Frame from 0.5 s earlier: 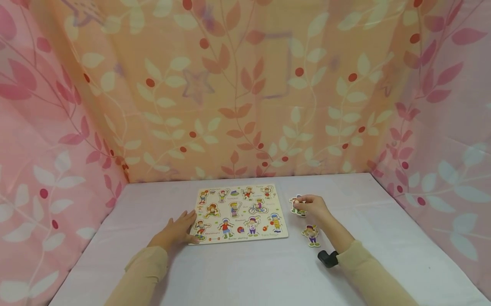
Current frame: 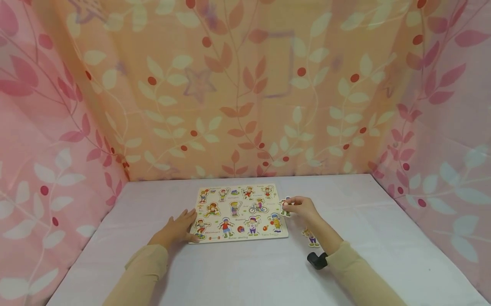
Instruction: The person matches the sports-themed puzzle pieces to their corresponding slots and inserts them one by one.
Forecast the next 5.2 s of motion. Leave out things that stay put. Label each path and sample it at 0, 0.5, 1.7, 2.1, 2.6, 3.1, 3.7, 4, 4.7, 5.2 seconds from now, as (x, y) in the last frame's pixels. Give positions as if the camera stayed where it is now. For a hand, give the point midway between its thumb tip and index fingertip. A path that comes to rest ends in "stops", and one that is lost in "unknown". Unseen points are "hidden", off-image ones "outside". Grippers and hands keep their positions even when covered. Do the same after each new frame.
puzzle piece of child in red top and blue trousers: (287, 207) (272, 211) (239, 223) (229, 225) stops
right hand: (284, 207) (268, 210) (236, 222) (227, 226) (222, 229) (227, 222) (262, 206) (280, 199) (309, 218) (312, 235)

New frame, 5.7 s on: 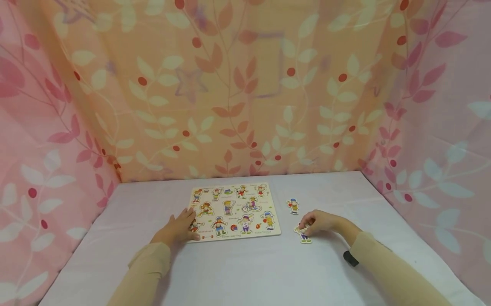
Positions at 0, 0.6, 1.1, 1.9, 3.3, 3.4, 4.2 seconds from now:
puzzle piece of child in purple cap and shorts: (303, 233) (303, 233) (301, 230) (295, 218) (264, 219) (261, 220) (250, 221)
right hand: (303, 235) (302, 235) (300, 231) (293, 220) (261, 220) (259, 220) (248, 224)

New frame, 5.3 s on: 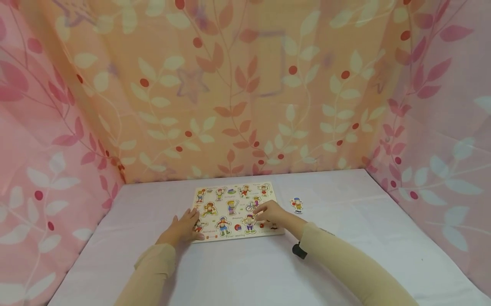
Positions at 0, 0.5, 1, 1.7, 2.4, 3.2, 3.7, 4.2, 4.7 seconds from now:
puzzle piece of child in blue cap with red ball: (297, 205) (297, 205) (297, 205) (297, 205) (297, 204) (298, 205) (294, 207) (288, 211) (278, 216)
right hand: (253, 218) (277, 205) (291, 201) (297, 204) (298, 207) (298, 206) (294, 208) (288, 213) (278, 217)

